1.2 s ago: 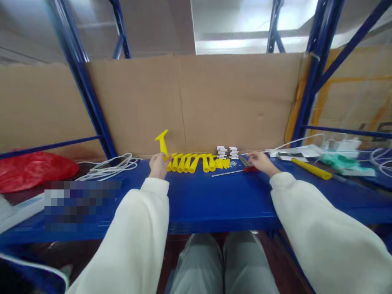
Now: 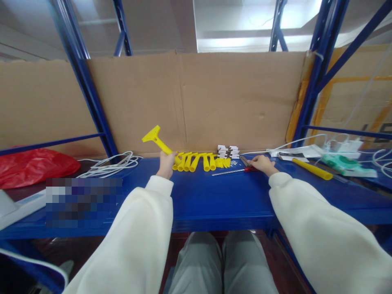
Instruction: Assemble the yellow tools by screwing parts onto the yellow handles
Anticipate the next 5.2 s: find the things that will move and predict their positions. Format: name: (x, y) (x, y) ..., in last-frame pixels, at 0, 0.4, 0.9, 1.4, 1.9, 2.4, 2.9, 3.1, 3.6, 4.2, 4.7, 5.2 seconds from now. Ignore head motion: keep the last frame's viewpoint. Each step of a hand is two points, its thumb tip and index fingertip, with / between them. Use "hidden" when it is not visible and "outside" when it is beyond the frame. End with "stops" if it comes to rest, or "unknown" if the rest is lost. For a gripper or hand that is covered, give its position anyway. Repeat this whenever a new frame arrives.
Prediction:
yellow scraper handle: (160, 144) (178, 157) (185, 168) (192, 170) (195, 171) (196, 170) (197, 170) (196, 169) (197, 170) (198, 171) (198, 172) (199, 174)
metal scraper blade: hidden hidden hidden (249, 153) (214, 150) (209, 166) (211, 163) (211, 163) (213, 164) (215, 166) (217, 167) (218, 171)
left hand: (178, 153)/(171, 149) (184, 157)/(180, 152) (200, 161)/(195, 163) (200, 173)/(199, 169) (206, 174)/(205, 169) (205, 172)/(206, 168) (206, 170)/(204, 164) (206, 170)/(205, 163) (206, 171)/(206, 163) (209, 173)/(210, 165) (209, 172)/(216, 165) (211, 175)/(218, 169)
right hand: (247, 160)/(250, 164) (245, 163)/(251, 166) (246, 161)/(250, 164) (251, 154)/(252, 156) (221, 148)/(224, 151) (215, 173)/(218, 176) (215, 172)/(216, 175) (215, 174)/(217, 177) (214, 174)/(217, 177) (212, 174)/(215, 174) (213, 175)/(219, 176) (215, 166)/(218, 167)

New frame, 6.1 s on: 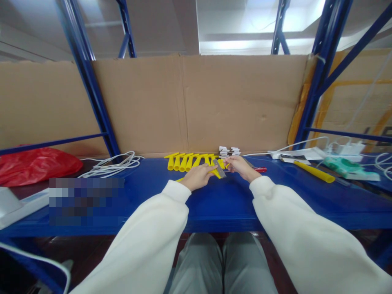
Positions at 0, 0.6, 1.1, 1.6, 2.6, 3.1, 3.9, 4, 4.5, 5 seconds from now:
yellow clamp plate: hidden hidden hidden hidden (235, 156) (232, 158) (225, 167) (225, 168) (221, 173) (221, 173)
right hand: (222, 160)/(224, 162) (233, 169)/(225, 168) (232, 169)/(226, 169) (234, 169)/(231, 171) (242, 154)/(239, 155) (235, 152)/(239, 148) (226, 165)/(225, 161) (225, 165)/(224, 162) (219, 167)/(220, 168) (217, 169)/(220, 168)

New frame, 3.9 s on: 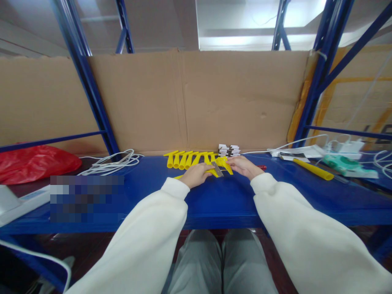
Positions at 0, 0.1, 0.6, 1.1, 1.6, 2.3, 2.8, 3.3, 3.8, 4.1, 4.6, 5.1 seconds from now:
metal scraper blade: (217, 169) (217, 169) hidden hidden hidden hidden hidden hidden hidden hidden (224, 172) (223, 173)
yellow clamp plate: (225, 165) (224, 166) (220, 170) (220, 171) (220, 170) (219, 170) (219, 172) (219, 171) (216, 166) (216, 166) (219, 170) (219, 173)
right hand: (225, 163)/(224, 159) (224, 163)/(223, 159) (219, 165)/(219, 165) (216, 167)/(219, 166) (213, 166)/(216, 166) (214, 164)/(217, 162) (212, 166)/(217, 162) (213, 164)/(217, 165) (215, 167)/(217, 166) stops

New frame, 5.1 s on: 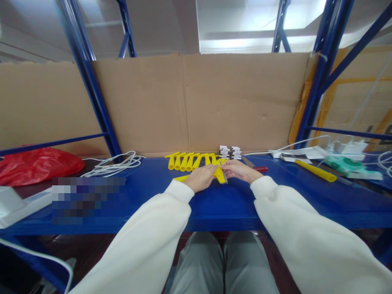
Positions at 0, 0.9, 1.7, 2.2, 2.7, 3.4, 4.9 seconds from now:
yellow scraper handle: (199, 176) (192, 173) (193, 168) (204, 161) (211, 180) stops
metal scraper blade: (225, 175) hidden hidden (205, 136) hidden hidden hidden
yellow clamp plate: (220, 174) (216, 166) (207, 156) (205, 141) (213, 163) stops
left hand: (213, 175)/(219, 169) (205, 169)/(212, 160) (205, 158)/(209, 153) (210, 144)/(210, 148) (216, 166)/(216, 163) (218, 169)/(219, 167) (218, 168)/(217, 167)
right hand: (217, 168)/(220, 169) (240, 158)/(239, 159) (242, 165)/(242, 167) unknown

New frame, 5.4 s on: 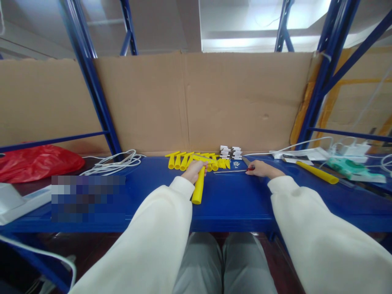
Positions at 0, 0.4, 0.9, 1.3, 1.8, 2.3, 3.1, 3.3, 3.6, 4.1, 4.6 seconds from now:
yellow scraper handle: (200, 178) (196, 178) (196, 179) (196, 180) (196, 180) (197, 179) (192, 179) stops
yellow clamp plate: (203, 159) (200, 160) (200, 161) (200, 161) (200, 161) (199, 161) (195, 159) stops
red-handled screwdriver: (246, 171) (245, 170) (243, 163) (242, 163) (241, 163) (239, 158) (234, 161) (233, 163) (233, 168) stops
left hand: (207, 163)/(207, 162) (204, 164)/(202, 163) (205, 164)/(204, 163) (206, 165)/(205, 164) (206, 165)/(205, 165) (205, 165)/(204, 164) (199, 168)/(199, 169) (198, 168)/(198, 170) (197, 171)/(197, 172) (197, 173)/(198, 172) (200, 173)/(201, 173)
right hand: (243, 173)/(247, 173) (243, 171)/(248, 170) (241, 165)/(244, 165) (242, 165)/(244, 164) (243, 164)/(244, 164) (244, 157)/(241, 156) (236, 161)/(237, 160) (235, 163)/(236, 164) (234, 169)/(236, 166) (234, 170)/(236, 170) (236, 171)/(238, 169)

